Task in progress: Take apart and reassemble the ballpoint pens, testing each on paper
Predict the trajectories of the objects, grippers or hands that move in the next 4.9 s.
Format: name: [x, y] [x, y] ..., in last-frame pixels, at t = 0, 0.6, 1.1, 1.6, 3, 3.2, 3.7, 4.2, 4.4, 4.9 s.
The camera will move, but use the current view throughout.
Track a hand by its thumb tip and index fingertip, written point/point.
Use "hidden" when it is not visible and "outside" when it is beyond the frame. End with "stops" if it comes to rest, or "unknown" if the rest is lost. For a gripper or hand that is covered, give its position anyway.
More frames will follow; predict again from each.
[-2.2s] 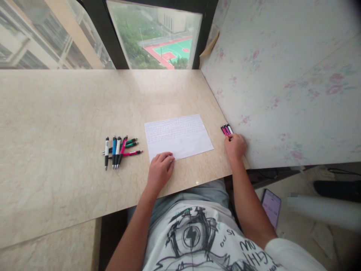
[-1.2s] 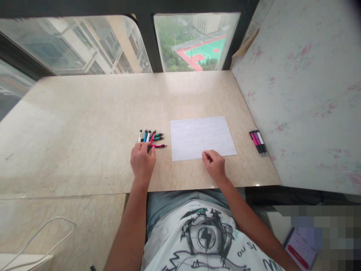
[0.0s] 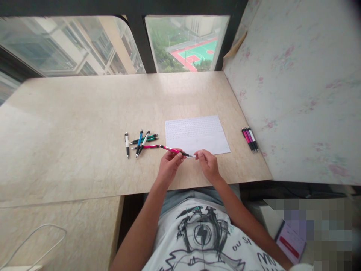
small silver pen tip: [193, 157] hidden hidden [195, 152] [187, 139] stops
black rubber pen grip: [186, 154] [191, 154] [192, 153] [191, 153] [183, 151] [186, 154] [193, 153] [197, 142] [192, 136] [188, 139]
right hand: [200, 153]/[195, 157] [196, 154]/[195, 161] [198, 153]/[196, 158] [198, 153]/[196, 154] [190, 140]/[188, 143] [188, 149]/[188, 157] [195, 154]/[193, 154] [201, 145]/[199, 145] [195, 139]/[193, 137] [193, 147]/[191, 157]

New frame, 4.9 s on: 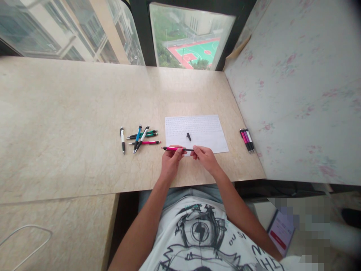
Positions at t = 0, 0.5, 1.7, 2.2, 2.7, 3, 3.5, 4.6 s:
black pen front tube: [189, 150] [192, 151] [192, 150] [192, 150] [191, 149] [191, 147] [208, 138] [192, 136]
right hand: [194, 145]/[191, 155] [197, 148]/[196, 158] [194, 152]/[193, 150] [195, 148]/[194, 153] [194, 149]/[192, 150] [196, 149]/[192, 149] [212, 141]/[210, 139] [194, 150]/[192, 151]

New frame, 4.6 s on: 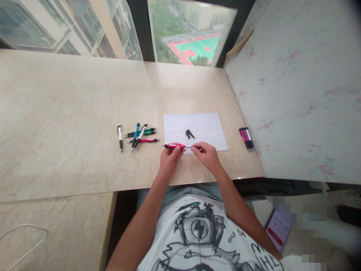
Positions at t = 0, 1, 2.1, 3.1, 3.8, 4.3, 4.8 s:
pink ballpoint pen (barrel): [174, 146] [172, 145] [173, 145] [179, 146] [173, 146] [175, 147] [182, 149]
thin ink refill: [189, 148] [188, 146] [202, 143] [195, 136] stops
left hand: [180, 147]/[180, 146] [177, 145]/[176, 144] [178, 145]/[177, 145] [186, 147]/[185, 146] [180, 147]/[179, 146] [182, 148]/[180, 144] [187, 151]/[185, 147]
right hand: [193, 148]/[191, 149] [199, 139]/[196, 139] [206, 151]/[204, 150] [189, 144]/[185, 147] [200, 135]/[198, 136] [199, 141]/[196, 140] [189, 155]/[185, 151]

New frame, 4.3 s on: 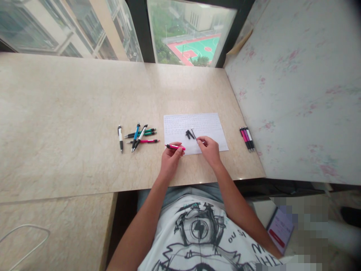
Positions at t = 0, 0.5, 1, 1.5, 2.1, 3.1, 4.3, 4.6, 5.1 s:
pink ballpoint pen (barrel): [175, 148] [182, 150] [199, 135] [202, 133] [202, 133] [202, 133] [179, 148] stops
left hand: [182, 149]/[180, 145] [187, 152]/[185, 147] [188, 152]/[187, 148] [185, 150]/[187, 152] [194, 158]/[193, 164] [187, 152]/[189, 157] [182, 149]/[182, 148] stops
right hand: [199, 141]/[196, 140] [189, 156]/[185, 152] [201, 143]/[200, 142] [202, 145]/[201, 149] [195, 158]/[195, 165] [206, 139]/[209, 137] [195, 126]/[194, 123] [195, 125]/[192, 126] [193, 151]/[191, 150]

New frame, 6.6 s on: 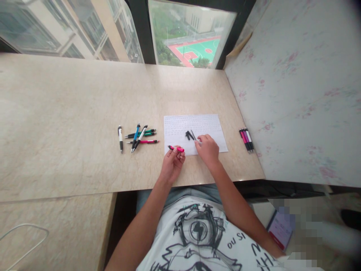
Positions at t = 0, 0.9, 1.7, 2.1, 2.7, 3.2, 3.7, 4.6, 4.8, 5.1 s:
thin ink refill: [194, 135] [194, 135] [194, 135] [194, 135] [195, 137] [194, 135] [192, 150] [189, 149] stops
left hand: [178, 149]/[179, 148] [186, 149]/[185, 147] [180, 148]/[180, 147] [180, 149]/[181, 148] [176, 147]/[176, 148] [175, 146]/[175, 146] [173, 146]/[174, 145] [179, 149]/[179, 147] stops
right hand: [198, 141]/[197, 140] [190, 149]/[189, 152] [190, 150]/[189, 148] [187, 150]/[186, 150] [197, 141]/[197, 139] [199, 140]/[198, 142] [200, 151]/[198, 153] [194, 150]/[192, 153] [195, 150]/[193, 153] [191, 149]/[191, 150]

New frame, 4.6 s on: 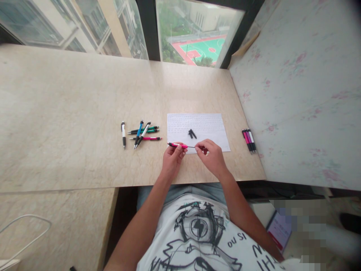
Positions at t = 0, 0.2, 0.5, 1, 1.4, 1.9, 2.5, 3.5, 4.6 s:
black pen front tube: [194, 134] [194, 134] [194, 134] [194, 134] [198, 133] [192, 141] stops
right hand: [197, 148]/[195, 151] [197, 148]/[196, 151] [195, 147]/[193, 149] [197, 138]/[198, 139] [204, 137]/[203, 138] [197, 145]/[196, 145] [194, 139]/[190, 136] [204, 146]/[204, 145] [201, 146]/[201, 145]

